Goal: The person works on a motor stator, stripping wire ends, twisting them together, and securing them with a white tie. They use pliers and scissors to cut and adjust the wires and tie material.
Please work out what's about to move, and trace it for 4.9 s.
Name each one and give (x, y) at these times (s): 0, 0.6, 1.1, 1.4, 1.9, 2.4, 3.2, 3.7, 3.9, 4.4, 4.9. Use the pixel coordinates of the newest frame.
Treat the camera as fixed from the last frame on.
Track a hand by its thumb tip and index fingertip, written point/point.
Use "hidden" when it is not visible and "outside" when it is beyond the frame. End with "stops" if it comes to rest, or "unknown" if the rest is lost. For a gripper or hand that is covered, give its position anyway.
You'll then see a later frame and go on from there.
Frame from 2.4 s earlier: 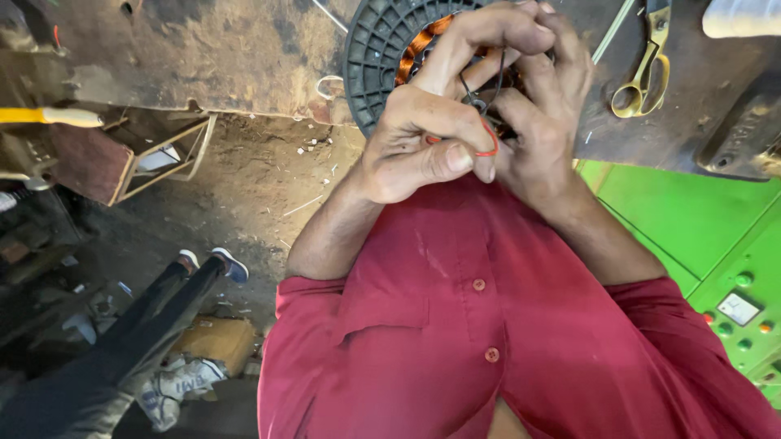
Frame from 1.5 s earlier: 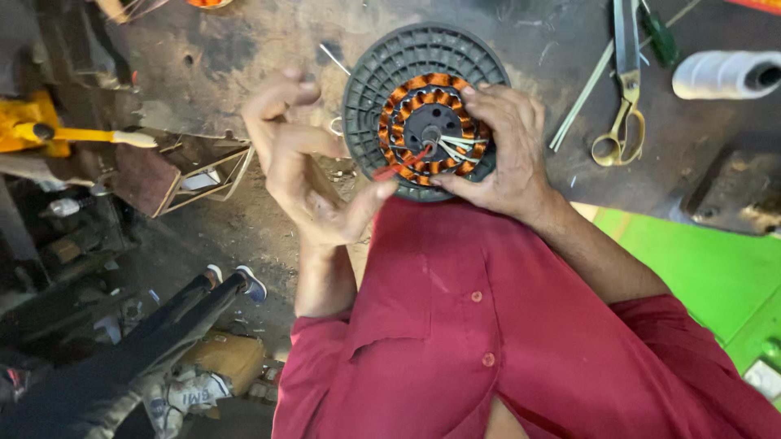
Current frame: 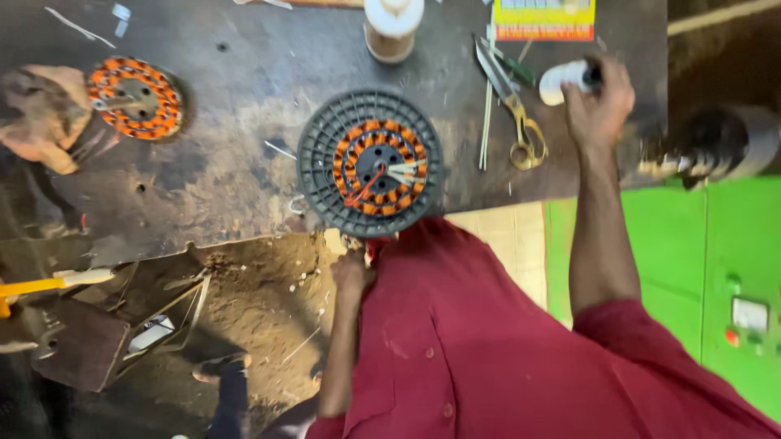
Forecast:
spool of white thread: (569, 82) (578, 183) (643, 95) (630, 93) (593, 62) stops
large brass-handled scissors: (515, 107) (515, 107) (515, 107) (515, 107) (515, 107) (542, 88) (594, 143) (591, 110) (598, 101) (574, 65) (526, 96)
length of white tie thread: hidden hidden (607, 161) (615, 88) outside outside (512, 251) (467, 290) (486, 292) (515, 346) (445, 292)
left hand: (375, 261)/(370, 248) (590, 214)/(576, 170) (574, 195)/(571, 192) (581, 108)/(581, 113) outside (739, 67)/(679, 108) outside outside outside outside (435, 302)/(427, 296)
right hand: (565, 77)/(591, 48) (651, 195)/(627, 178) (711, 123)/(738, 78) (688, 79)/(672, 55) (654, 114)/(665, 86) (582, 127)/(587, 97) (640, 163)/(597, 181) (631, 127)/(593, 149) (627, 113)/(594, 136) (576, 95)/(590, 108) (465, 302)/(430, 252)

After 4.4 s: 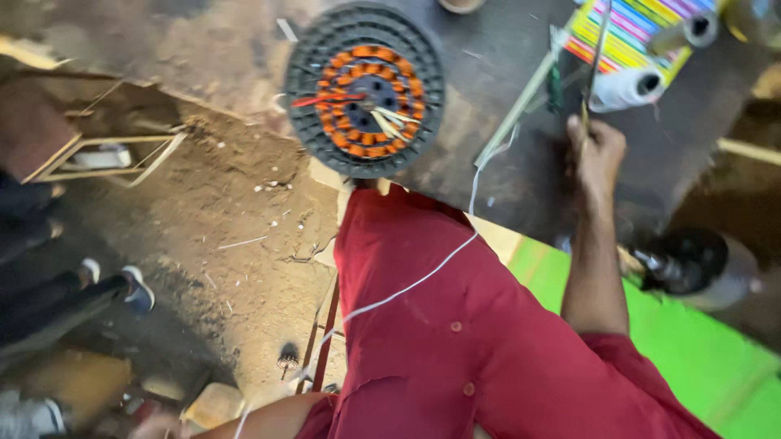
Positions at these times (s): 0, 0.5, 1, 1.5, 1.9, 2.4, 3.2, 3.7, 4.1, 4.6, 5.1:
copper-wound motor stator with red and black leads: (370, 102) (370, 102) (384, 110) (392, 122) (381, 126) (389, 123) (381, 113) (373, 101) stops
large brass-handled scissors: (589, 91) (559, 93) stops
length of white tie thread: (397, 294) (360, 212) (378, 129) (375, 110) (361, 111) (359, 128) (329, 125) (306, 123) (327, 171) (354, 137) (384, 107)
left hand: (132, 367)/(123, 361) (346, 216)/(341, 207) (328, 187)/(263, 116) (326, 173)/(293, 64) (340, 176)/(280, 75) (348, 168)/(302, 98) (319, 133)/(309, 115) (241, 151)/(241, 157) (347, 143)/(339, 139) (359, 123)/(357, 122) (327, 135)/(319, 132)
right hand: (575, 118)/(580, 139) (372, 231)/(367, 172) (396, 127)/(398, 126) (374, 115)/(370, 100) (361, 115)/(360, 102) (355, 128)/(362, 118) (358, 127)/(347, 117) (366, 124)/(364, 115) (357, 156)/(350, 136) (376, 117)/(381, 88) (458, 90)/(463, 85)

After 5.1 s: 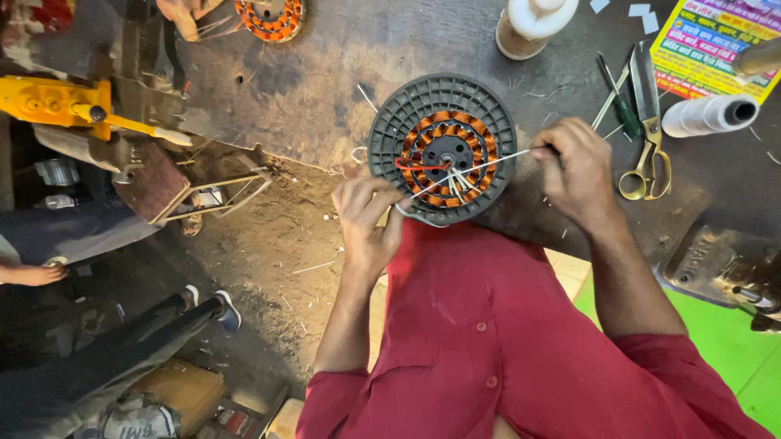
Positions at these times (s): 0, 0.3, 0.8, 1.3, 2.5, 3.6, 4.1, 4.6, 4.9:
copper-wound motor stator with red and black leads: (448, 159) (448, 159) (449, 169) (426, 156) (427, 167) (422, 177) (422, 177) (422, 177) (427, 173)
length of white tie thread: (464, 172) (441, 204) (452, 178) (426, 183) (437, 187) (415, 248) (447, 249) (432, 214) (448, 208)
left hand: (411, 200)/(405, 198) (436, 231)/(427, 229) (410, 216)/(408, 219) (448, 238)/(432, 209) (457, 214)/(410, 151) (384, 346)/(385, 334) (379, 274)/(374, 268) (422, 249)/(422, 245) (439, 236)/(427, 203)
right hand: (534, 153)/(539, 149) (515, 198)/(507, 209) (525, 135)/(523, 155) (454, 234)/(448, 223) (477, 175)/(472, 166) (437, 317)/(414, 295) (494, 250)/(471, 228) (452, 244)/(445, 244) (463, 211)/(471, 206)

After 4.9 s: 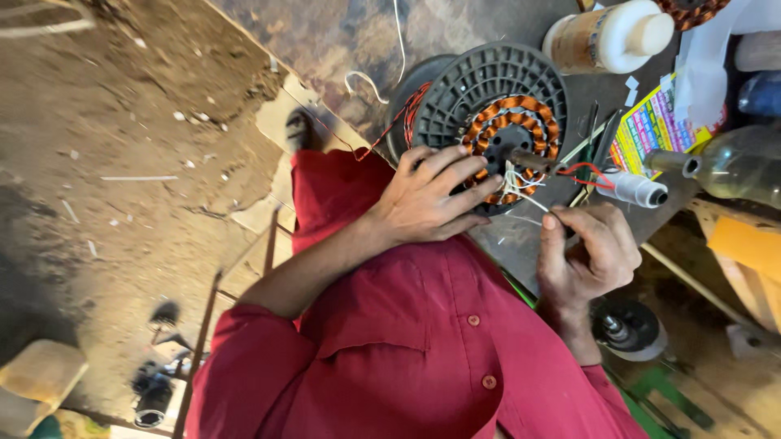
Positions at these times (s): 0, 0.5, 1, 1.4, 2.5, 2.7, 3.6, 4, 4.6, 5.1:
copper-wound motor stator with red and black leads: (510, 149) (515, 149) (513, 146) (512, 148) (512, 202) (499, 205) (501, 200) (523, 234) (552, 230) (541, 198)
length of white tie thread: (527, 199) (523, 185) (513, 179) (508, 185) (539, 266) (640, 299) (567, 263) (609, 248) (629, 236) (579, 238)
left hand: (482, 217)/(495, 181) (481, 204)/(498, 187) (473, 200)/(493, 186) (496, 200)/(495, 136) (550, 152)/(611, 148) (540, 158)/(597, 159) (570, 154)/(622, 163) (670, 319)/(690, 256) (692, 308)/(733, 258) (618, 154)/(543, 166)
right hand: (546, 209)/(561, 208) (533, 196)/(541, 195) (517, 189)/(524, 183) (493, 206)/(538, 184) (549, 267)/(562, 284) (562, 266)/(582, 284) (683, 332)/(687, 325) (500, 251)/(525, 210) (532, 255)/(564, 216) (586, 251)/(561, 239)

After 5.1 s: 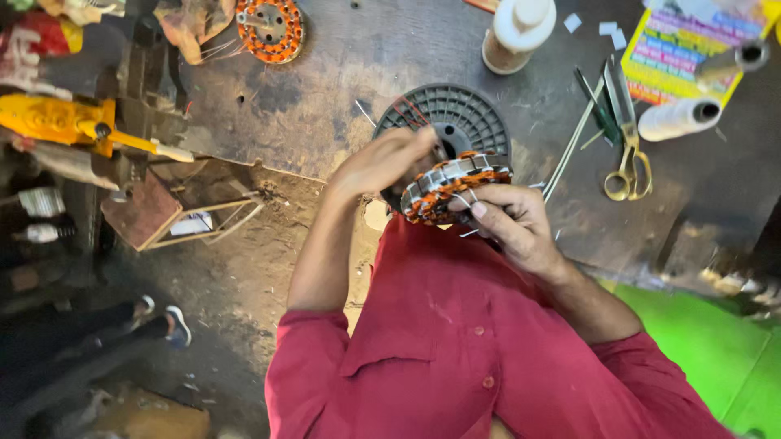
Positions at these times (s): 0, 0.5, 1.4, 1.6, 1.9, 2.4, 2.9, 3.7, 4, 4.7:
copper-wound motor stator with red and black leads: (455, 188) (439, 161) (436, 161) (437, 165) (433, 162) (426, 156) stops
length of white tie thread: (469, 202) (441, 197) (443, 196) (442, 200) (446, 184) (439, 201) (449, 183) (494, 196) (448, 191) (430, 166)
left hand: (426, 128)/(424, 164) (453, 152)/(429, 126) (441, 167)/(407, 109) (444, 159)/(423, 108) (443, 175)/(416, 167) (439, 196)/(439, 190) (430, 193)/(437, 180) (435, 191)/(437, 188) (442, 197)/(442, 190) (400, 225)/(392, 221)
right hand: (477, 210)/(458, 210) (451, 194)/(435, 192) (449, 196)/(434, 191) (447, 196)/(435, 193) (452, 204)/(443, 208) (453, 223)/(452, 217) (442, 168)/(443, 164) (604, 227)/(615, 203) (470, 236)/(473, 191) (500, 190)/(488, 192)

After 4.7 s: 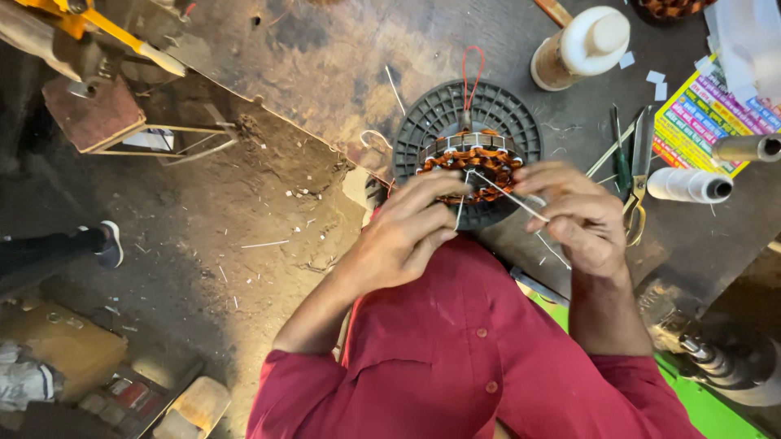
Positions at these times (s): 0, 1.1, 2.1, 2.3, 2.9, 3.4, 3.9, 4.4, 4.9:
copper-wound motor stator with red and black leads: (471, 168) (472, 170) (480, 161) (475, 159) (479, 169) (479, 169) (473, 160) (471, 129) (474, 158)
length of white tie thread: (488, 185) (485, 228) (467, 180) (469, 190) (466, 193) (464, 191) (467, 200) (448, 191) (493, 201)
left hand: (439, 239)/(434, 234) (483, 220)/(493, 192) (454, 200)/(474, 192) (456, 192)/(465, 184) (470, 205)/(461, 198) (440, 205)/(433, 204) (435, 200)/(446, 205) (474, 155)/(460, 142) (457, 164)/(450, 156)
right hand: (560, 233)/(539, 227) (492, 265)/(489, 251) (481, 181)/(475, 171) (482, 178)/(484, 162) (488, 206)/(491, 201) (508, 218)/(515, 218) (488, 201)/(493, 197) (506, 216)/(506, 191) outside

